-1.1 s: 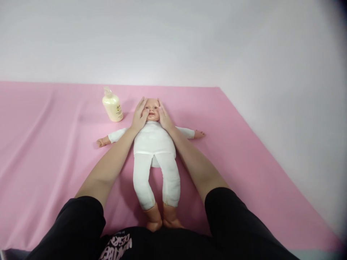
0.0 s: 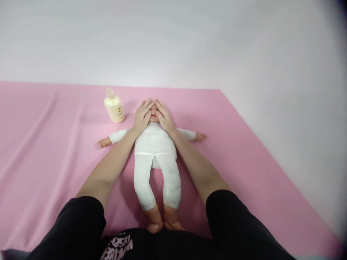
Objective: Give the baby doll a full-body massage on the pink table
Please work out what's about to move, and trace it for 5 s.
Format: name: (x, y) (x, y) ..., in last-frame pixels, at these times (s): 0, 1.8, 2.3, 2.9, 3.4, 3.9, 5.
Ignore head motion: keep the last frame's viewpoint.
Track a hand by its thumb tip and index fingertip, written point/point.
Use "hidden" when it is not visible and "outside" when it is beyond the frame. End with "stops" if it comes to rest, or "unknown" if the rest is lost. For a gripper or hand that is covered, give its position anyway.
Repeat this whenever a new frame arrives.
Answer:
left hand: (152, 112)/(156, 102) (154, 118)/(157, 106) (137, 102)/(147, 102) (148, 113)/(148, 99) (143, 107)/(147, 98) (147, 111)/(146, 98) unknown

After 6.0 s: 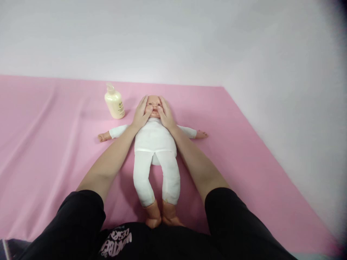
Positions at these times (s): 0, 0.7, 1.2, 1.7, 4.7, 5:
right hand: (158, 107)/(158, 96) (162, 105)/(158, 96) (165, 101)/(160, 96) (164, 101)/(157, 104) (164, 101)/(157, 103) unknown

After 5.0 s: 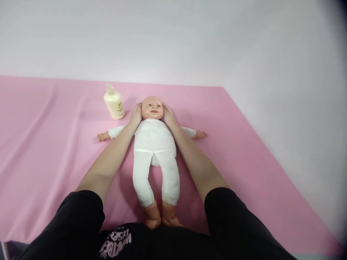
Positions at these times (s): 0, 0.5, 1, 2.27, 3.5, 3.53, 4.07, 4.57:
left hand: (140, 102)/(145, 104) (140, 102)/(145, 105) (145, 105)/(143, 97) (141, 102)/(143, 101) (141, 102)/(141, 100) (141, 103)/(141, 100) (150, 109)/(147, 97) (141, 101)/(143, 102)

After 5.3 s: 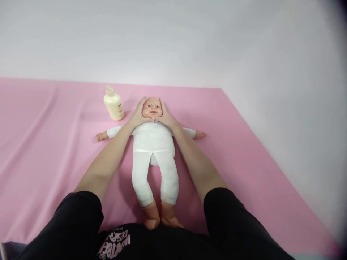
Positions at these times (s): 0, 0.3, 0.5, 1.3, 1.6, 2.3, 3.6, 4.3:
right hand: (151, 118)/(160, 97) (152, 119)/(160, 97) (153, 116)/(160, 97) (159, 112)/(158, 98) (159, 113)/(157, 98) (156, 120)/(160, 98) (157, 115)/(158, 97) (155, 120)/(160, 97)

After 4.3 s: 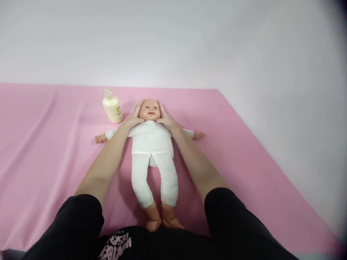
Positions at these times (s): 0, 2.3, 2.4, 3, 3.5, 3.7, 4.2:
left hand: (143, 121)/(144, 100) (141, 110)/(143, 100) (142, 108)/(142, 100) (150, 116)/(150, 101) (148, 113)/(144, 99) (148, 113)/(142, 100) (149, 113)/(152, 101)
right hand: (154, 122)/(158, 99) (158, 105)/(157, 99) (159, 105)/(157, 99) (151, 114)/(152, 99) (155, 108)/(158, 99) (154, 108)/(158, 101) (153, 110)/(149, 99)

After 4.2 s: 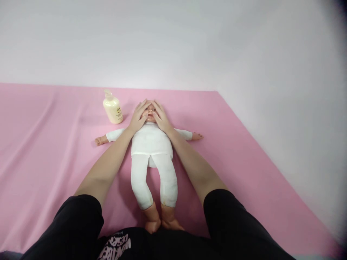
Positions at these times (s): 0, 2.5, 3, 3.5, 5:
right hand: (153, 111)/(150, 101) (159, 106)/(153, 107) (155, 108)/(154, 104) unknown

